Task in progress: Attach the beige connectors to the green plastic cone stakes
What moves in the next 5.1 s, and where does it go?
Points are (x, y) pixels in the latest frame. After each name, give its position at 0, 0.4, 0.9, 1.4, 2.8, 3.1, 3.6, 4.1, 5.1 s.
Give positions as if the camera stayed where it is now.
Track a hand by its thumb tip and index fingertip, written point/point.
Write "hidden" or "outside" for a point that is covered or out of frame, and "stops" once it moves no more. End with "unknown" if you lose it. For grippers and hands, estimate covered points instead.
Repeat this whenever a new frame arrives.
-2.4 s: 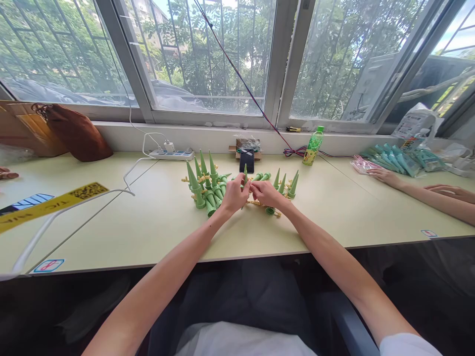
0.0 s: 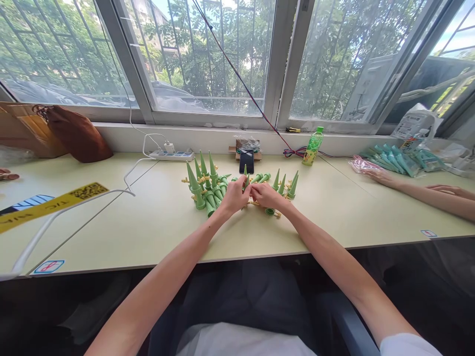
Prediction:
left hand: (251, 185)/(247, 188) (251, 186)/(247, 189) (251, 186)/(247, 189) (251, 187)/(248, 190) (252, 186)/(248, 190) (251, 186)/(247, 189) (249, 182)/(247, 186) (247, 179)/(244, 183) (246, 177)/(244, 181)
right hand: (251, 189)/(255, 198) (252, 190)/(255, 198) (252, 191)/(254, 199) (252, 190)/(254, 199) (252, 191)/(255, 199) (252, 191)/(254, 199) (248, 185)/(251, 195) (246, 186)/(250, 188) (247, 182)/(253, 190)

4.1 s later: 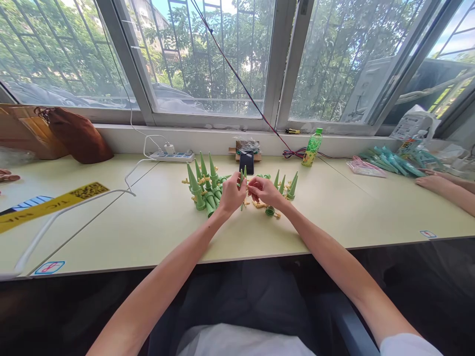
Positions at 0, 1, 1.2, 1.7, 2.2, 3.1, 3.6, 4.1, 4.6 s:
right hand: (246, 186)/(250, 189) (247, 183)/(253, 191) (246, 185)/(251, 188) (246, 184)/(251, 191) (246, 185)/(254, 194) (246, 185)/(255, 197) stops

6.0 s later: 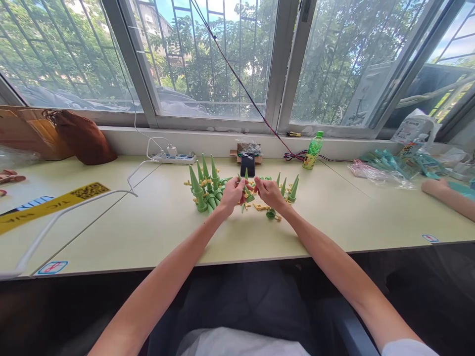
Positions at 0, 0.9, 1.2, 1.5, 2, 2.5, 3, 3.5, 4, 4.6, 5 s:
green plastic cone: (239, 181) (238, 181) (238, 181) (238, 181) (237, 180) (236, 181) (242, 177) (250, 173) (260, 168) (275, 163) (275, 176)
beige connector: (251, 187) (247, 193) (247, 193) (247, 193) (247, 192) (247, 190) (250, 188) (261, 177) (272, 166) (284, 157) hidden
right hand: (254, 177)/(257, 194) (244, 197)/(249, 195) (247, 196)/(252, 196) (248, 196)/(253, 197) (246, 193)/(252, 196) (244, 191)/(251, 196) (248, 191)/(254, 195) (250, 188)/(252, 191) (268, 166)/(268, 171) (283, 157)/(282, 159) (280, 170)/(279, 172)

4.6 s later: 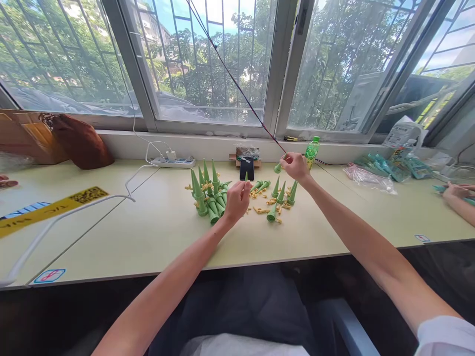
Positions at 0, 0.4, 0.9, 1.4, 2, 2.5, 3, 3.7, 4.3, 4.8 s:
green plastic cone: (278, 167) (277, 180) (276, 182) (274, 184) (278, 182) stops
green plastic cone: (258, 185) (258, 185) (258, 185) (258, 185) (258, 185) hidden hidden (253, 185) (252, 182) (248, 191)
right hand: (282, 160)/(281, 163) (279, 173)/(278, 175) (278, 175)/(276, 178) (276, 177)/(273, 179) (265, 171)/(266, 170) (257, 187)/(255, 185) (256, 188)/(254, 184) (257, 186)/(254, 186) (257, 188)/(257, 187) (258, 191)/(255, 194)

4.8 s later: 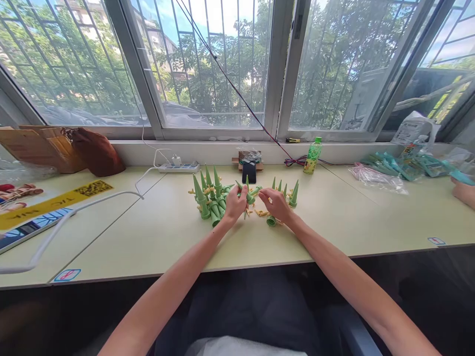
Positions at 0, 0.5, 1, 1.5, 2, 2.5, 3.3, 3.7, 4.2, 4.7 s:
green plastic cone: (248, 195) (249, 197) (249, 199) (249, 200) (250, 200) (250, 198) (253, 200) (254, 202) (255, 203) (253, 199)
beige connector: (261, 213) (259, 211) (259, 209) (260, 208) (261, 203) (262, 199) stops
left hand: (249, 185)/(246, 196) (248, 185)/(245, 196) (251, 186)/(245, 198) (253, 189)/(245, 201) (252, 187)/(250, 197) (250, 186)/(250, 193) (252, 191)/(254, 192) (254, 192)/(256, 194) (256, 196)/(259, 197) (258, 202)/(260, 197)
right hand: (260, 194)/(257, 196) (259, 208)/(258, 208) (258, 213)/(258, 209) (260, 212)/(258, 208) (261, 204)/(258, 202) stops

